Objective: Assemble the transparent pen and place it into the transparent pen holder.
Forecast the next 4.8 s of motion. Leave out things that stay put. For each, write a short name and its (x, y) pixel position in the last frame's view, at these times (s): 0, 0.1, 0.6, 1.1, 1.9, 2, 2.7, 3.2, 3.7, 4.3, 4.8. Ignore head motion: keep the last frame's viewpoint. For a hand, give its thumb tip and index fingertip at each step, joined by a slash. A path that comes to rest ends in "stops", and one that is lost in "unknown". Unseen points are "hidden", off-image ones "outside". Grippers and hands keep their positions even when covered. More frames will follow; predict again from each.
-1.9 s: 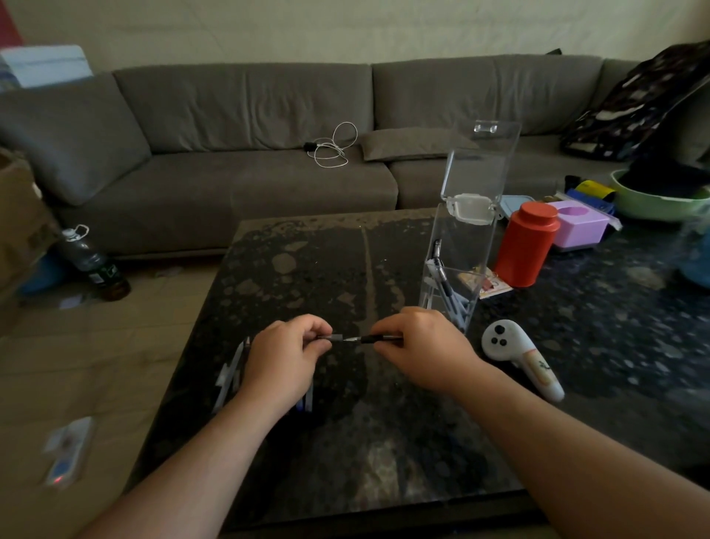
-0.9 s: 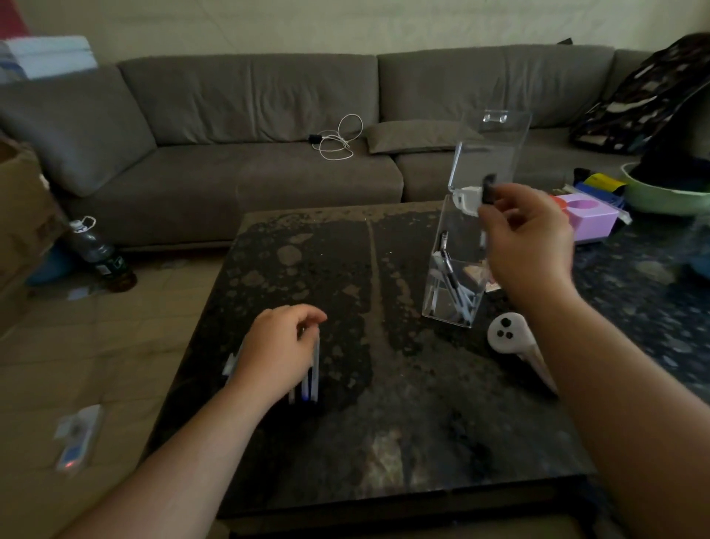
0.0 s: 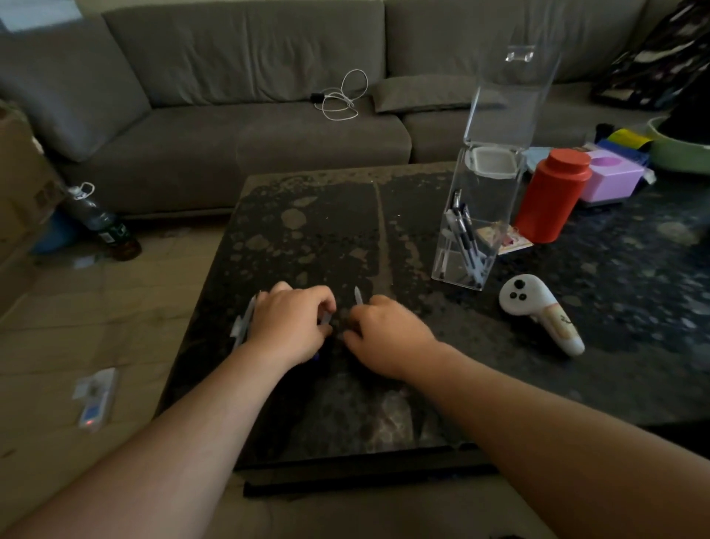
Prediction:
transparent pen: (359, 298) (362, 295) (389, 268) (372, 290) (370, 285) (369, 287) (486, 147) (470, 234) stops
clear pen cap: hidden hidden (332, 292) (345, 291) (355, 285) (355, 286) (485, 135) (464, 213) stops
transparent pen with blue end: (316, 345) (316, 345) (316, 345) (316, 345) (316, 345) (316, 345) (316, 345) (316, 345) (316, 345) (333, 308) (385, 291)
clear pen cap: hidden hidden hidden hidden hidden hidden hidden hidden (304, 328) (319, 322) (321, 284)
left hand: (331, 313)/(335, 301) (327, 304)/(333, 299) (331, 283)/(334, 277) (337, 289)/(341, 281) (343, 286)/(349, 278) (343, 287)/(350, 279) (359, 286)/(356, 265) (354, 305)/(365, 294) (291, 301)/(300, 294) (326, 320)/(316, 325) (323, 281)/(328, 279)
right hand: (343, 334)/(351, 327) (359, 325)/(368, 318) (401, 283)/(393, 279) (380, 289)/(374, 287) (370, 283)/(372, 283) (370, 283)/(372, 284) (469, 153)/(466, 164) (481, 229)/(469, 216) (375, 307)/(355, 277) (336, 344)/(339, 334) (394, 322)/(391, 300)

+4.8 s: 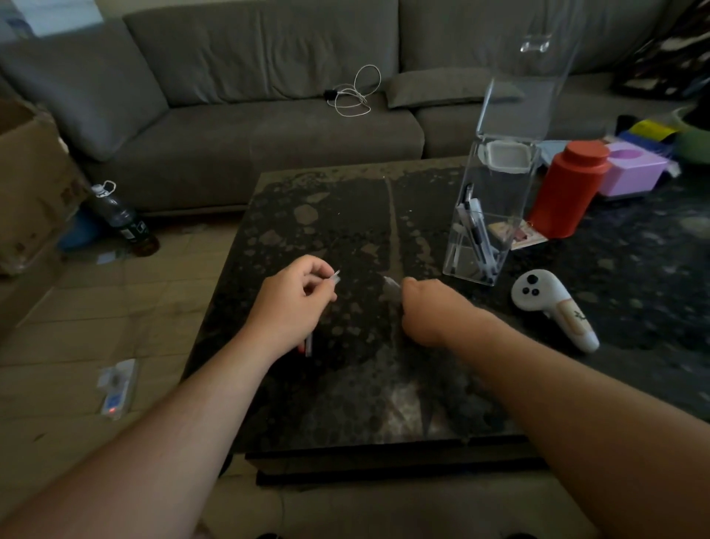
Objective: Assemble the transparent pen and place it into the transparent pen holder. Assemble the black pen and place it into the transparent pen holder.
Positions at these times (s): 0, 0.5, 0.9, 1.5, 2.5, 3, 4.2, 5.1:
transparent pen with blue end: (395, 284) (383, 261) (376, 268) (373, 274) (487, 226) stops
clear pen cap: (332, 278) (338, 262) (352, 270) (357, 271) (483, 207) stops
black pen: (308, 345) (308, 345) (308, 345) (308, 345) (308, 345) (308, 345) (379, 299) (374, 274)
black pen cap: hidden hidden hidden hidden hidden hidden (326, 314) (342, 274)
left hand: (334, 275)/(339, 273) (325, 259)/(341, 262) (334, 261)/(348, 264) (341, 260)/(354, 265) (380, 302)/(389, 292) (299, 300)/(306, 300) (329, 312)/(323, 311) (327, 265)/(339, 266)
right hand: (404, 316)/(402, 295) (390, 267)/(387, 258) (382, 273)/(381, 267) (367, 270)/(368, 271) (487, 219)/(483, 231) (387, 279)/(379, 280) (382, 317)/(386, 311) (378, 271)/(376, 270)

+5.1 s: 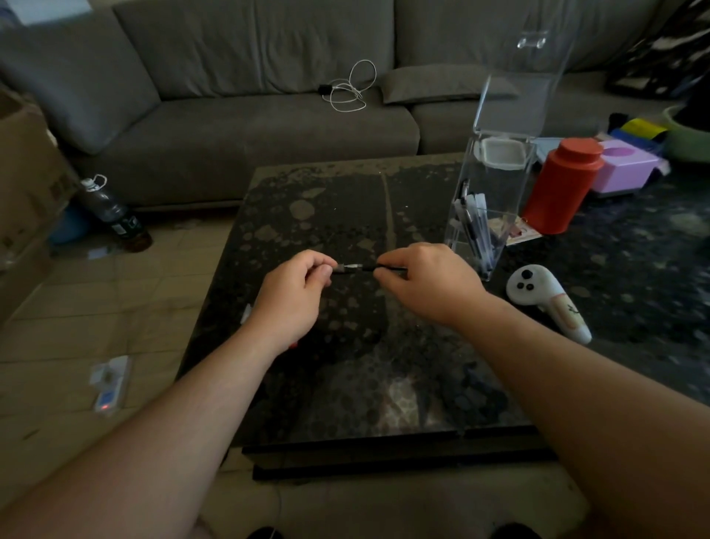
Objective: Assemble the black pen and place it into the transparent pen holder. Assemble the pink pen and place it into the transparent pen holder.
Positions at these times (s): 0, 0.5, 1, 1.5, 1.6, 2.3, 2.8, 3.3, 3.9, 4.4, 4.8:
black pen: (373, 268) (353, 264) (350, 256) (479, 118) (531, 101) (484, 216) hidden hidden hidden hidden hidden
black pen cap: (339, 269) (335, 260) (331, 257) (472, 110) (534, 92) hidden hidden hidden hidden hidden hidden
pink pen: (297, 332) (297, 332) (297, 332) (297, 332) (298, 315) (331, 303) (331, 303) (353, 285) (384, 282) (379, 262) (367, 268)
clear pen cap: hidden hidden hidden hidden hidden (294, 312) (294, 312) (294, 312) (312, 294) (335, 285) (343, 281)
left hand: (324, 260)/(336, 261) (324, 252)/(333, 253) (318, 251)/(327, 249) (317, 274)/(319, 272) (296, 286)/(301, 277) (300, 310)/(293, 286) (263, 273)/(285, 270) (300, 317)/(295, 301) (310, 291)/(306, 296) (330, 274)/(336, 273) (329, 273)/(344, 272)
right hand: (376, 266)/(373, 265) (358, 264)/(361, 262) (354, 259)/(356, 265) (468, 124)/(463, 110) (528, 105)/(526, 94) (489, 199)/(483, 219) (352, 298)/(348, 260) (367, 315)/(358, 293) (381, 287)/(387, 303) (382, 268)/(377, 279) (369, 269)/(368, 279)

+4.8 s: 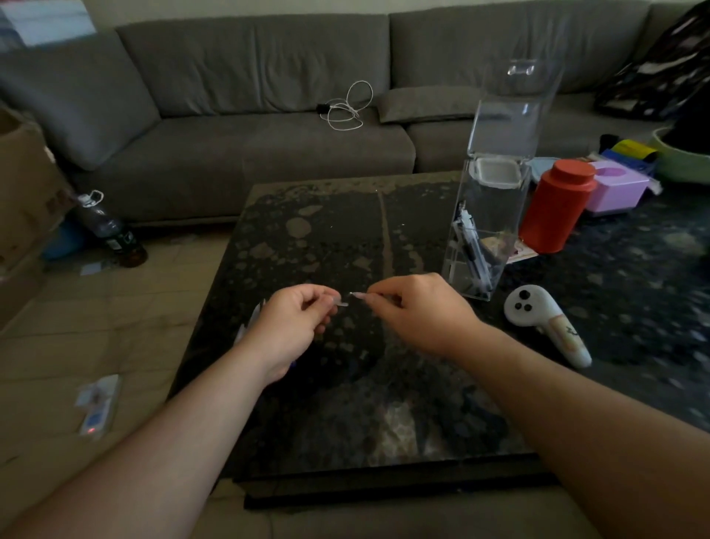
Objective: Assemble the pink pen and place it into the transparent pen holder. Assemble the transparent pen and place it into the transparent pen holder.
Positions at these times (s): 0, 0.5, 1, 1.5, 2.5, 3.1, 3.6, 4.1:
pink pen: (363, 297) (360, 305) (359, 291) (365, 302) (497, 213) hidden hidden hidden
clear pen cap: (338, 302) (346, 304) (343, 294) (350, 306) (488, 205) hidden hidden hidden
transparent pen with blue end: (282, 358) (282, 358) (282, 358) (282, 358) (282, 358) (282, 358) (282, 358) (293, 308)
left hand: (325, 294)/(340, 293) (331, 294)/(346, 293) (332, 286)/(337, 283) (346, 300)/(348, 295) (376, 324)/(386, 315) (379, 339)/(391, 331) (221, 306)/(257, 292) (282, 337)/(273, 320)
right hand: (365, 291)/(365, 301) (361, 300)/(358, 304) (356, 294)/(366, 299) (356, 306)/(353, 311) (489, 212)/(489, 208) (475, 229)/(475, 198) (337, 333)/(333, 333) (315, 336)/(312, 320)

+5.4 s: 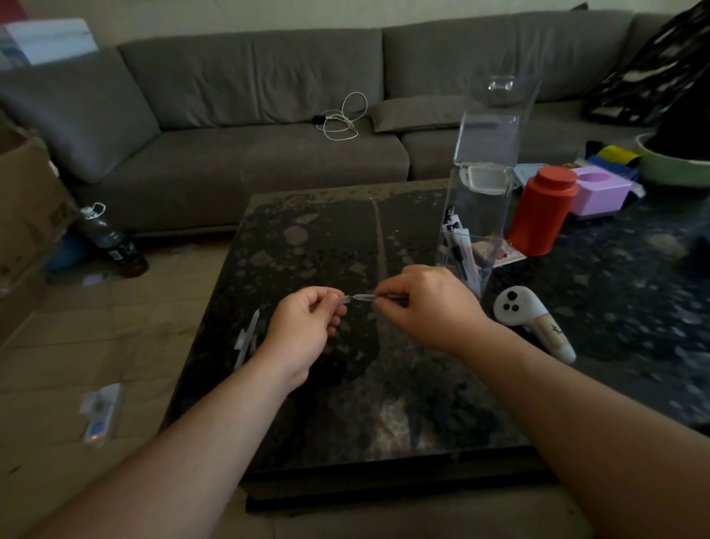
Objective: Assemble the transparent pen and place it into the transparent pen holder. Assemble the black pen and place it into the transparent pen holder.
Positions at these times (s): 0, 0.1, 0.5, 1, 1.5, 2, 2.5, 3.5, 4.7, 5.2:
transparent pen with blue end: (373, 298) (372, 298) (367, 303) (365, 308) (427, 218) (484, 227) hidden hidden hidden hidden
clear pen cap: (344, 299) (344, 298) (354, 303) (354, 308) (419, 205) (484, 214) hidden hidden hidden hidden
black pen: (272, 327) (272, 327) (272, 327) (272, 327) (272, 327) (272, 327) (272, 327) (287, 314) (338, 305) (334, 306)
black pen cap: (254, 344) (254, 344) (254, 344) (254, 344) (254, 344) (254, 344) (254, 344) hidden (299, 311) (315, 308)
left hand: (330, 294)/(344, 293) (330, 292)/(344, 291) (341, 298)/(351, 294) (341, 302)/(351, 299) (363, 307)/(364, 282) (372, 321)/(385, 300) (359, 316)/(371, 306) (279, 348)/(272, 342) (289, 310)/(297, 302) (304, 306)/(310, 299)
right hand: (376, 297)/(372, 295) (375, 297)/(371, 295) (364, 301)/(365, 301) (361, 306)/(364, 307) (421, 225)/(419, 223) (480, 227)/(487, 191) (460, 235)/(471, 201) (289, 344)/(300, 328) (347, 306)/(344, 299) (338, 306)/(336, 301)

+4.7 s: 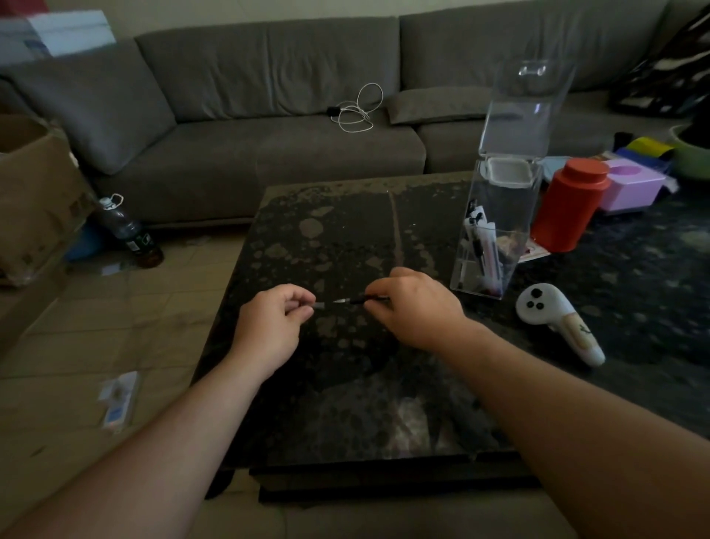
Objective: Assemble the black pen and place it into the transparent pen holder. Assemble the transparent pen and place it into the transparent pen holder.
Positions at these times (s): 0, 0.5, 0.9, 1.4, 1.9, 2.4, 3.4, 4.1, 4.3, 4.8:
black pen: (362, 299) (358, 299) (350, 296) (362, 299) (526, 185) (511, 221) hidden hidden hidden hidden
black pen cap: (316, 304) (333, 301) (334, 296) (354, 296) (524, 171) (511, 206) hidden hidden hidden hidden
transparent pen: (270, 327) (270, 327) (270, 327) (270, 327) (270, 327) (270, 327) (274, 319) (329, 342) (336, 326) (348, 310)
clear pen cap: (258, 331) (258, 331) (258, 331) (258, 331) (258, 331) (258, 331) hidden (310, 327) (308, 320) (322, 318)
left hand: (306, 303)/(314, 295) (321, 300)/(328, 292) (324, 296)/(331, 292) (353, 297)/(353, 294) (388, 298)/(389, 298) (392, 304)/(392, 301) (277, 327)/(274, 318) (314, 326)/(317, 315) (311, 325)/(315, 308) (321, 320)/(324, 310)
right hand: (365, 300)/(362, 293) (356, 300)/(354, 295) (347, 292)/(351, 294) (361, 298)/(355, 297) (515, 184)/(516, 174) (514, 219)/(515, 186) (344, 331)/(329, 308) (314, 351)/(319, 338) (338, 342)/(340, 337) (357, 311)/(352, 307)

